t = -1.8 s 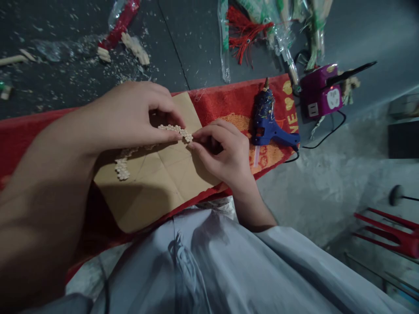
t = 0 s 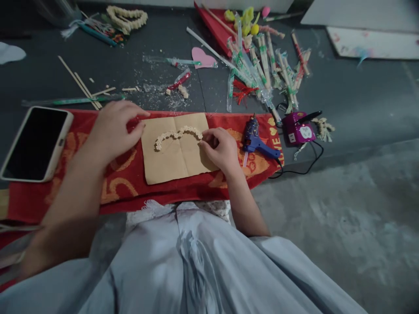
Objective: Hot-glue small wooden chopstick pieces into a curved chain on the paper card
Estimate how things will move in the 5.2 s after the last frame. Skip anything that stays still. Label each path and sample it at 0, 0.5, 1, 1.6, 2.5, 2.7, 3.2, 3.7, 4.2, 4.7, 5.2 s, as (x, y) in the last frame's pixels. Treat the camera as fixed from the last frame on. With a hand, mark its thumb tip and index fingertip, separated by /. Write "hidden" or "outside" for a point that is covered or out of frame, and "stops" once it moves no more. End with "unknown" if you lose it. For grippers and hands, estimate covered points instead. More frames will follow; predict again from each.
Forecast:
curved chain of glued wooden chopstick pieces: (177, 134) (178, 135) (179, 135) (178, 134) (179, 135) (179, 135) (178, 133) (173, 120) (163, 113) (159, 110) (157, 116)
left hand: (145, 122)/(148, 117) (159, 151)/(154, 140) (159, 151)/(158, 143) (156, 146)/(158, 140) (157, 146)/(158, 140) (157, 146)/(158, 140) (156, 147)/(158, 139) (153, 128)/(144, 122) (146, 120)/(132, 116) (152, 121)/(146, 110) (158, 122)/(155, 119)
right hand: (202, 143)/(201, 138) (202, 143)/(200, 134) (201, 144)/(197, 134) (199, 143)/(197, 136) (200, 144)/(197, 136) (200, 143)/(197, 135) (200, 141)/(198, 136) (194, 134)/(197, 126) (177, 108)/(176, 108) (162, 107)/(170, 117) (157, 117)/(160, 117)

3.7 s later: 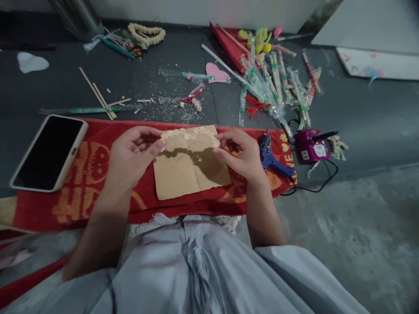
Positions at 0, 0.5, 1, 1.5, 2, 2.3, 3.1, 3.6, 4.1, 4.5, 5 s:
curved chain of glued wooden chopstick pieces: (189, 134) (180, 128) (176, 125) (173, 130) stops
left hand: (169, 142)/(159, 135) (164, 136)/(149, 129) (168, 135)/(162, 123) (174, 136)/(170, 132) (173, 134)/(170, 132) (176, 133)/(170, 131) (175, 131)/(167, 135) (155, 120)/(161, 125) (151, 123)/(167, 120) (151, 125)/(165, 121) (154, 126)/(166, 123)
right hand: (209, 149)/(212, 141) (196, 125)/(192, 122) (182, 124)/(185, 131) (175, 133)/(175, 130) (175, 129)/(176, 130) (177, 127)/(175, 125) (184, 145)/(175, 120) (186, 141)/(178, 119) (190, 143)/(180, 116) (190, 144)/(181, 119) (189, 143)/(182, 119)

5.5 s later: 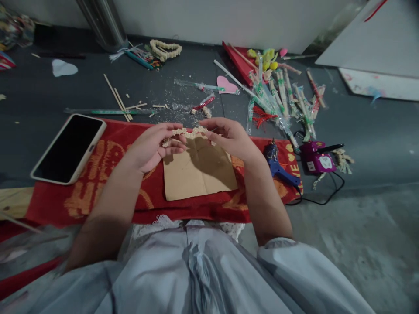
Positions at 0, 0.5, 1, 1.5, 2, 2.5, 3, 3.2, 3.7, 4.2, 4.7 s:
curved chain of glued wooden chopstick pieces: (190, 133) (196, 145) (197, 149) stops
left hand: (176, 135)/(182, 128) (188, 147)/(193, 144) (186, 163)/(189, 149) (180, 161)/(181, 149) (179, 157)/(179, 152) (179, 153)/(179, 147) stops
right hand: (202, 134)/(196, 126) (211, 144)/(205, 138) (211, 148)/(207, 145) (215, 160)/(212, 146) (221, 157)/(214, 145) (220, 154)/(214, 143) (220, 156)/(215, 146) stops

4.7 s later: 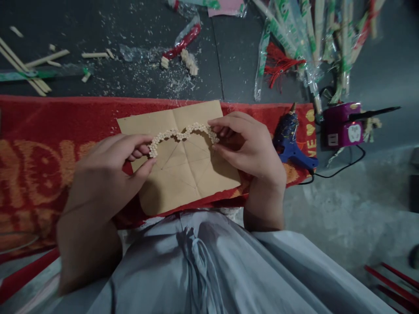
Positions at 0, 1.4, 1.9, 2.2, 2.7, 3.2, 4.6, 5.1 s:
left hand: (150, 152)/(152, 138) (149, 158)/(151, 139) (151, 158)/(152, 139) (151, 158)/(152, 139) (151, 156)/(152, 140) (149, 156)/(152, 138) (185, 136)/(183, 129) (183, 134)/(182, 129)
right hand: (217, 144)/(202, 128) (227, 147)/(204, 129) (227, 146)/(204, 130) (227, 147)/(204, 129) (222, 146)/(202, 131) (218, 146)/(201, 131) (196, 129)/(189, 125) (198, 125)/(190, 121)

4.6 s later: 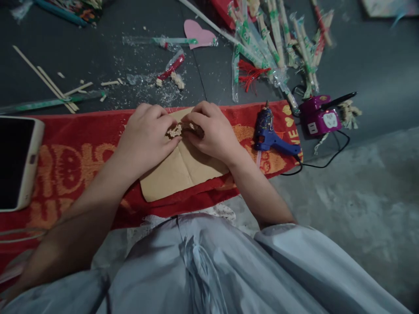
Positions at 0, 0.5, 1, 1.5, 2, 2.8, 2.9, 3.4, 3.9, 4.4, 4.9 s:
curved chain of glued wooden chopstick pieces: (178, 131) (178, 129) (175, 127) (179, 128) (180, 128) (179, 128) (179, 128) (178, 124) (176, 122) (174, 119) (172, 134)
left hand: (178, 134)/(177, 130) (176, 133)/(175, 130) (177, 132)/(171, 127) (180, 132)/(179, 127) (181, 132)/(179, 131) (182, 134)/(173, 137) (182, 134)/(173, 137) (181, 137)/(168, 137) (179, 132)/(171, 134) (176, 127)/(171, 134) (151, 152)/(145, 136)
right hand: (187, 130)/(182, 127) (187, 125)/(182, 123) (181, 132)/(181, 121) (185, 133)/(181, 124) (184, 132)/(180, 124) (185, 121)/(187, 129) (184, 120)/(188, 128) (192, 113)/(196, 132) (196, 109)/(205, 132) (192, 117)/(192, 115) (194, 126)/(191, 125)

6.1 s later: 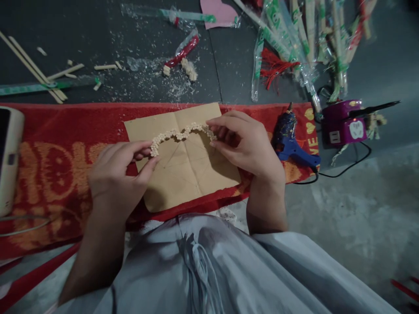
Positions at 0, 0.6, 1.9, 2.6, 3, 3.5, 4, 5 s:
left hand: (154, 151)/(151, 144) (154, 154)/(152, 148) (149, 166)/(158, 129) (153, 163)/(153, 153) (151, 164)/(154, 153) (152, 163)/(151, 152) (153, 161)/(149, 155) (152, 160)/(151, 145)
right hand: (214, 142)/(201, 130) (213, 143)/(202, 131) (211, 143)/(201, 131) (211, 142)/(202, 131) (210, 144)/(203, 130) (210, 144)/(202, 130) (208, 142)/(202, 129) (199, 133)/(191, 125)

